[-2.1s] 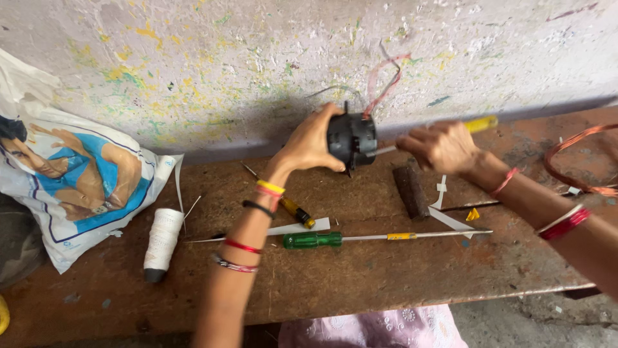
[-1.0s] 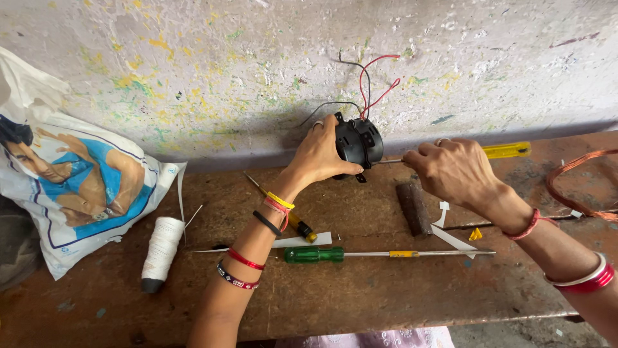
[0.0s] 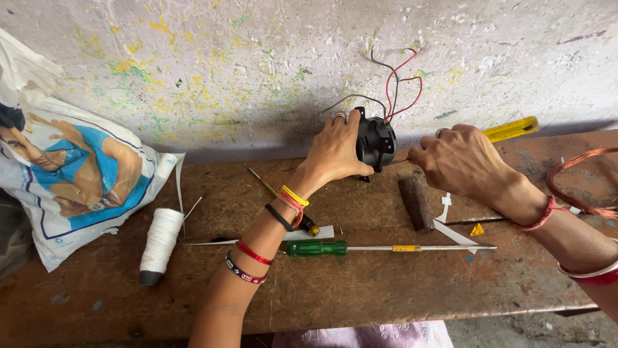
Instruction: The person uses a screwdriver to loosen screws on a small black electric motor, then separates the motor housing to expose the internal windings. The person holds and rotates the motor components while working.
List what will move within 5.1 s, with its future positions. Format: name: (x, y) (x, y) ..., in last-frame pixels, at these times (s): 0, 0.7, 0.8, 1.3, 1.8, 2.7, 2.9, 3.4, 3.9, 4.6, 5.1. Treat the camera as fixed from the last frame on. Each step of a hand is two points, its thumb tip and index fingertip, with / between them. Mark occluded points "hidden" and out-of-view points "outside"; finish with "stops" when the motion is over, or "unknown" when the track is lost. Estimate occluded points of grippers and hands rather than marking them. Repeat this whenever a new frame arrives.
large yellow-handled screwdriver: (491, 135) (461, 133) (460, 131) (466, 122) (472, 130) (481, 157) (481, 163) (483, 147) (483, 137) (478, 142) (479, 182)
left hand: (369, 174)/(353, 119) (372, 178)/(353, 118) (370, 175)/(353, 118) (373, 175)/(354, 117) (371, 171)/(358, 114) (375, 166)/(349, 115) (378, 171)/(349, 113) (383, 159)/(342, 119) (387, 155)/(339, 123) (382, 161)/(344, 127) (376, 151)/(337, 131)
right hand: (431, 154)/(426, 155) (406, 157)/(424, 164) (412, 155)/(424, 156) (410, 156)/(420, 148) (407, 153)/(422, 153) (416, 164)/(413, 160) (418, 166)/(416, 162) (426, 152)/(422, 161) (404, 152)/(427, 159) (402, 155)/(415, 157) (407, 169)/(411, 161)

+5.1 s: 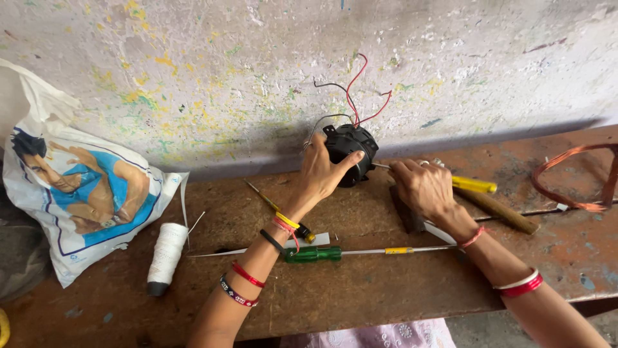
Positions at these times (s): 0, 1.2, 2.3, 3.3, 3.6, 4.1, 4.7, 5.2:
small black electric motor with wires: (351, 152) (346, 151) (345, 151) (342, 170) (343, 170) (344, 163) (341, 166) (343, 171)
large yellow-handled screwdriver: (458, 183) (456, 188) (462, 184) (467, 186) (466, 189) (469, 187) (469, 186) (464, 185)
left hand: (361, 159)/(325, 142) (356, 157)/(325, 135) (354, 160)/(324, 135) (326, 208)/(321, 141) (329, 208)/(325, 141) (341, 191)/(329, 139) (336, 156)/(323, 151) (346, 202)/(317, 163)
right hand: (391, 174)/(394, 166) (396, 176)/(396, 171) (403, 181)/(400, 171) (407, 177)/(405, 168) (407, 179)/(404, 171) (408, 178)/(407, 169) (410, 175)/(410, 166) (403, 177)/(402, 170)

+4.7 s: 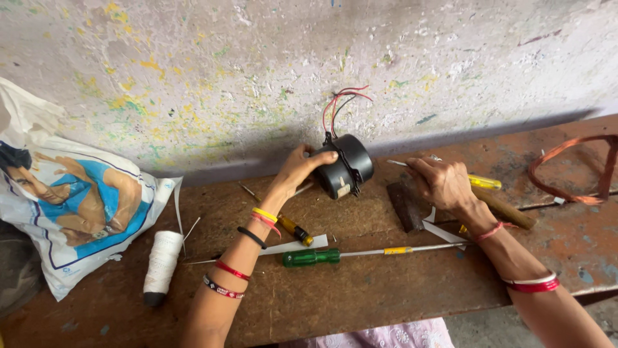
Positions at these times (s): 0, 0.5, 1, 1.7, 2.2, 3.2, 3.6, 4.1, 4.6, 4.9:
small black electric motor with wires: (343, 166) (344, 171) (345, 159) (353, 163) (352, 153) (351, 153) (350, 154) (351, 154) (348, 151) (346, 152)
large yellow-handled screwdriver: (473, 180) (468, 180) (462, 185) (462, 183) (469, 182) (461, 190) (463, 160) (460, 184) (456, 185) (456, 177)
left hand: (337, 156)/(324, 152) (348, 202)/(318, 164) (354, 179)/(324, 154) (358, 191)/(328, 157) (367, 175)/(331, 153) (362, 179)/(328, 152) (364, 179)/(331, 150) (359, 175)/(334, 155) (363, 171)/(330, 159) (356, 173)/(332, 154)
right hand: (413, 172)/(412, 163) (406, 174)/(405, 167) (403, 176)/(400, 169) (400, 190)/(396, 185) (409, 181)/(404, 177) (401, 181)/(403, 177) (397, 169)/(407, 173) (399, 176)/(398, 174) (392, 174)/(396, 169) (395, 171)/(395, 172)

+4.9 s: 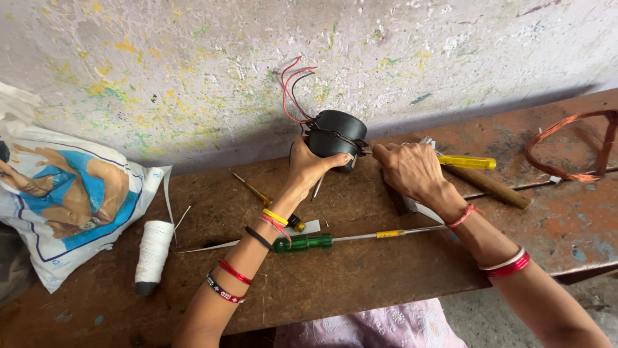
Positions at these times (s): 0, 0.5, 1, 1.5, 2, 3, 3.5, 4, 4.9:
small black electric motor with wires: (336, 136) (337, 135) (337, 134) (329, 138) (323, 127) (339, 145) (326, 138) (338, 147) (343, 148)
large yellow-handled screwdriver: (448, 160) (445, 174) (443, 177) (448, 172) (446, 180) (450, 179) (444, 180) (443, 181) (452, 153)
left hand: (347, 158)/(322, 138) (352, 153)/(316, 141) (350, 148)/(316, 144) (333, 152)/(315, 134) (340, 150)/(293, 123) (344, 163)/(314, 138) (328, 149)/(302, 137) (351, 168)/(314, 140) (354, 175)/(319, 146)
right hand: (387, 155)/(386, 156) (383, 157)/(383, 154) (382, 159)/(381, 153) (381, 156)/(385, 154) (379, 166)/(384, 166) (383, 157)/(388, 160) (374, 162)/(379, 163) (374, 165)/(379, 168) (381, 162)/(393, 167)

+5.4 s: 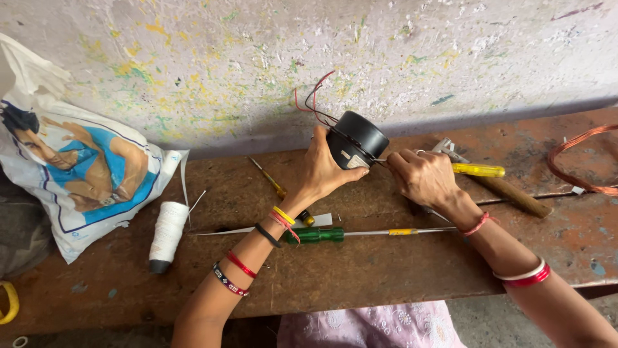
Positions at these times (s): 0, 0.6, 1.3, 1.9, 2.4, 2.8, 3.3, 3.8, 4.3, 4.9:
small black electric motor with wires: (356, 142) (345, 138) (341, 132) (346, 139) (349, 139) stops
large yellow-handled screwdriver: (461, 168) (465, 178) (458, 178) (460, 178) (460, 180) (459, 181) (462, 158) (451, 132) (461, 163) (462, 166)
left hand: (364, 170)/(331, 136) (350, 155)/(320, 136) (349, 150)/(314, 127) (349, 149)/(325, 138) (365, 159)/(315, 113) (363, 166)/(315, 110) (359, 167)/(326, 128) (357, 173)/(329, 122) (358, 164)/(337, 121) (364, 160)/(333, 125)
right hand: (393, 165)/(399, 167) (396, 166)/(401, 164) (390, 165)/(398, 167) (393, 163)/(397, 165) (392, 165)/(394, 163) (397, 164)/(396, 163) (388, 158)/(395, 157) (390, 165)/(383, 158) (393, 160)/(400, 162) (394, 159)/(398, 158)

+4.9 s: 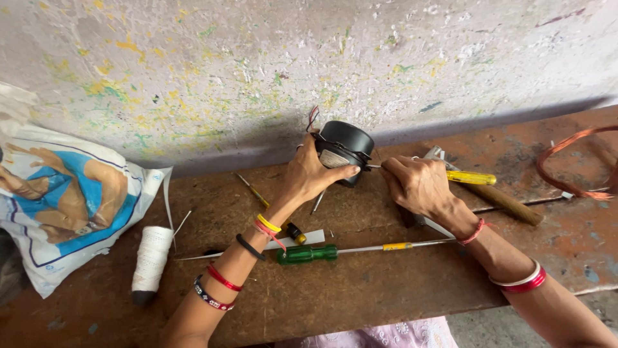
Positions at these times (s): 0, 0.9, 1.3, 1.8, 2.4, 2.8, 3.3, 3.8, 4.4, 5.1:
small black electric motor with wires: (343, 150) (343, 148) (344, 149) (345, 149) (344, 148) (340, 150) (342, 153) (342, 155) (355, 165) (351, 155)
large yellow-handled screwdriver: (455, 176) (456, 186) (456, 185) (458, 161) (456, 182) (470, 178) (475, 179) (471, 178) (476, 181) (454, 181)
left hand: (355, 172)/(322, 137) (355, 171)/(326, 139) (354, 175)/(329, 138) (352, 177)/(327, 138) (357, 169)/(318, 136) (353, 173)/(324, 151) (349, 186)/(317, 141) (355, 177)/(312, 149) (362, 186)/(338, 141) (356, 189)/(329, 126)
right hand: (386, 170)/(390, 169) (385, 172)/(391, 173) (389, 174)/(392, 173) (383, 168)/(397, 170) (385, 171)/(395, 172) (395, 156)/(404, 159) (402, 154)/(408, 157) (401, 153)/(408, 158) (406, 155)/(410, 158) (382, 175)/(386, 172)

